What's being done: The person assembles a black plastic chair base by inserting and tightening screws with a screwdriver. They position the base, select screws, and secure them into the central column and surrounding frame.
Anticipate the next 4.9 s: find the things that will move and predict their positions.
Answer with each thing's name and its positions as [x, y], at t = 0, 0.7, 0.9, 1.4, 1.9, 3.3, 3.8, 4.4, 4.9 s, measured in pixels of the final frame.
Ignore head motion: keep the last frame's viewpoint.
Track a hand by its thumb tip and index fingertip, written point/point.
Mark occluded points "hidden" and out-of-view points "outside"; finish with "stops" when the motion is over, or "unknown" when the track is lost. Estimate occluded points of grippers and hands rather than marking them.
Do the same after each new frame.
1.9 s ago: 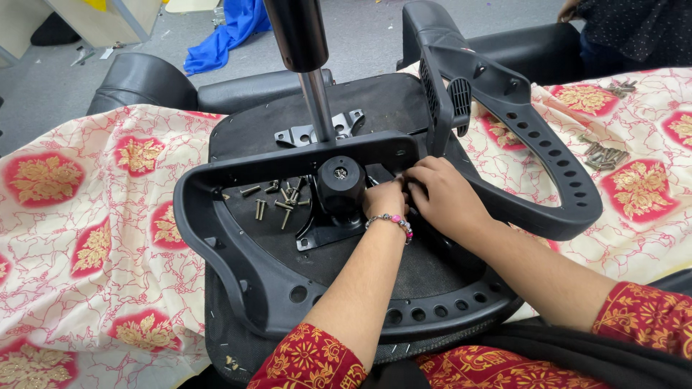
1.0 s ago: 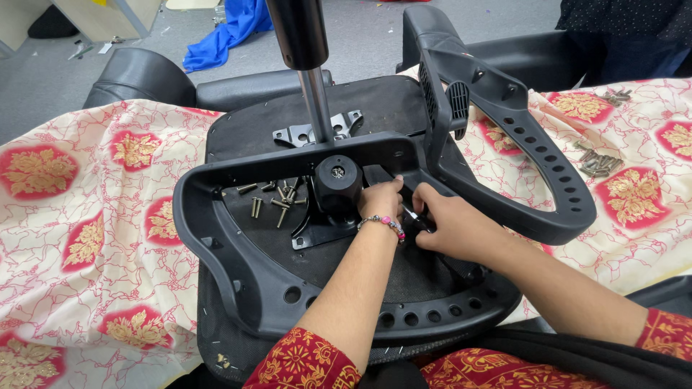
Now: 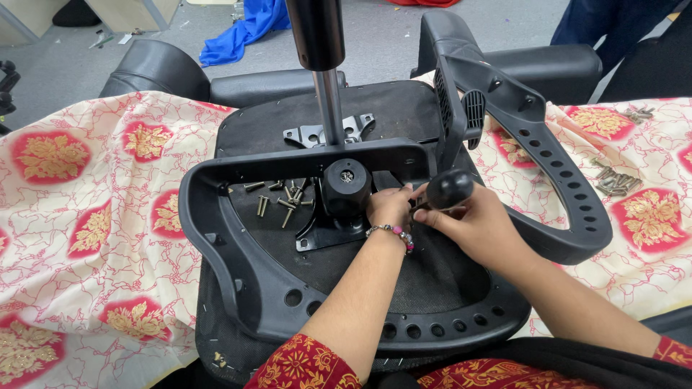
black-handled screwdriver: [441, 192] [496, 175] [488, 174] [515, 164] [520, 153] [481, 117] [477, 124] [477, 123] [467, 124]
right hand: [420, 216]/[419, 200] [459, 180]/[451, 182] [436, 197]/[447, 181] [455, 179]/[463, 174] [448, 186]/[480, 152] [430, 166]/[442, 155] [430, 167]/[434, 162] [425, 167]/[431, 161] [423, 168]/[427, 161]

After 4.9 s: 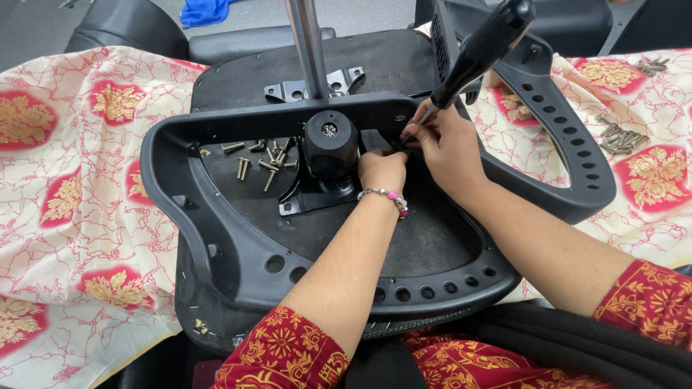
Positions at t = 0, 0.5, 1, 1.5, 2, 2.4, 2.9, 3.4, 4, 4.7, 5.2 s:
black-handled screwdriver: [465, 72] [459, 77] [447, 84] [446, 83] [441, 73] [445, 77] [446, 76] [443, 71] [419, 66] [412, 65] [407, 64]
right hand: [416, 125]/[420, 117] [417, 124]/[420, 114] [409, 129]/[412, 128] [411, 130]/[420, 136] [405, 127]/[416, 131] [405, 125]/[411, 126] [407, 125]/[412, 126] [407, 128]/[412, 128] [393, 130]/[422, 132] [400, 128]/[413, 128] [395, 124]/[417, 128]

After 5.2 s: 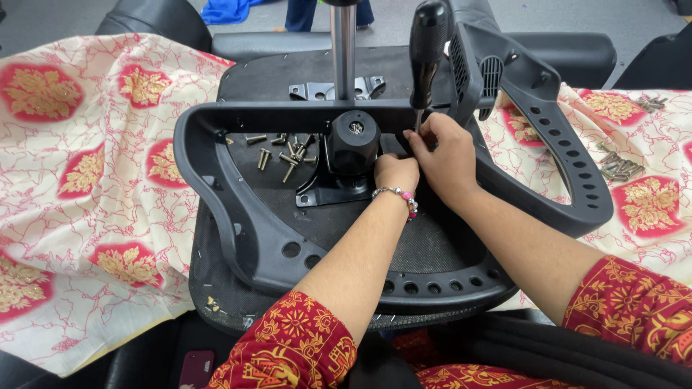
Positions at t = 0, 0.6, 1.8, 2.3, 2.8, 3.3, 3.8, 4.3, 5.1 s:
black-handled screwdriver: [424, 78] [416, 77] [429, 80] [447, 83] [538, 115] [511, 115] [520, 105] [502, 104] [507, 107]
left hand: [413, 161]/[413, 163] [418, 157]/[414, 165] [418, 158]/[414, 163] [417, 161]/[411, 169] [424, 156]/[412, 164] [423, 159]/[411, 164] [427, 159]/[419, 171] [433, 166]/[420, 172] [419, 155]/[417, 170]
right hand: [408, 132]/[428, 138] [410, 131]/[419, 123] [411, 134]/[427, 132] [421, 133]/[433, 120] [452, 129]/[467, 124] [445, 141]/[464, 112] [451, 136]/[465, 128] [451, 136]/[452, 136] [451, 129]/[453, 129]

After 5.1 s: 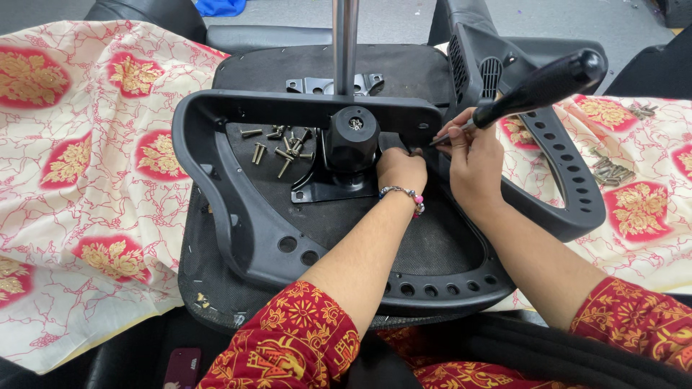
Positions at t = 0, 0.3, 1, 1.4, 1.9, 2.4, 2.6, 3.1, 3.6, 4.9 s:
black-handled screwdriver: [510, 104] [501, 107] [502, 113] [501, 114] [499, 111] [491, 110] [487, 113] [495, 114] [489, 113] [495, 108]
left hand: [419, 150]/[416, 166] [419, 151]/[414, 165] [413, 149]/[416, 165] [418, 159]/[415, 164] [427, 159]/[419, 164] [428, 158]/[419, 164] [430, 156]/[420, 165] [421, 154]/[413, 163] [436, 160]/[420, 168] [431, 157]/[415, 163]
right hand: [453, 124]/[455, 124] [448, 129]/[453, 124] [446, 134]/[472, 111] [449, 132]/[472, 113] [446, 135]/[469, 111] [443, 136]/[465, 113] [443, 138]/[462, 116] [446, 134]/[467, 113] [446, 139]/[463, 114] [447, 133]/[469, 111]

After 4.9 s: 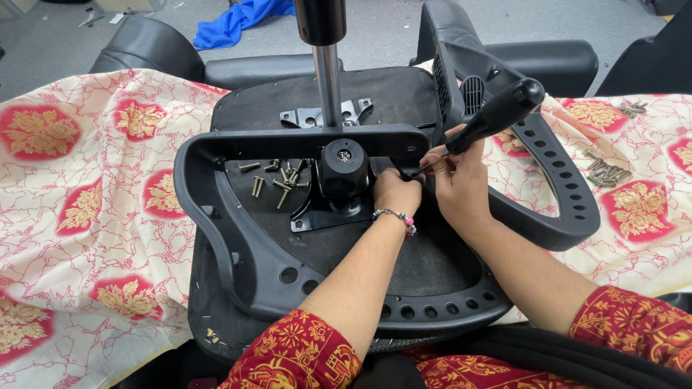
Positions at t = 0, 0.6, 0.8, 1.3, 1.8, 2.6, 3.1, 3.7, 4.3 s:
black-handled screwdriver: [477, 130] [488, 131] [486, 129] [476, 129] [436, 114] [426, 105] [447, 110] [422, 102] [426, 109]
right hand: [434, 155]/[452, 134] [438, 152]/[461, 134] [436, 153]/[460, 135] [432, 155]/[451, 133] [415, 149]/[442, 114] [421, 130]/[408, 117] [420, 123]/[433, 118] [416, 123]/[403, 123] [401, 121]/[416, 115]

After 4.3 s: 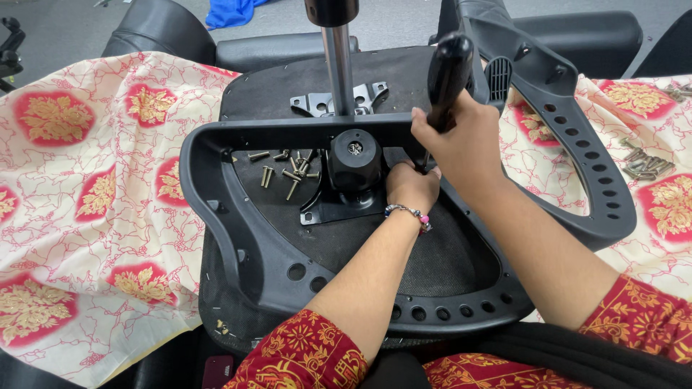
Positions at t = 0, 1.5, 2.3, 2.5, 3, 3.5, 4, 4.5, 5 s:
black-handled screwdriver: [442, 102] [447, 107] [440, 101] [440, 93] [425, 102] [445, 102] [423, 108] [429, 96] [411, 115]
right hand: [415, 115]/[432, 108] [421, 115]/[434, 120] [426, 131]/[413, 121] [423, 121]/[423, 111] [406, 112]/[422, 108] [421, 129]/[410, 132] [399, 127]/[405, 131] [407, 113]/[403, 117] [382, 157]/[407, 163]

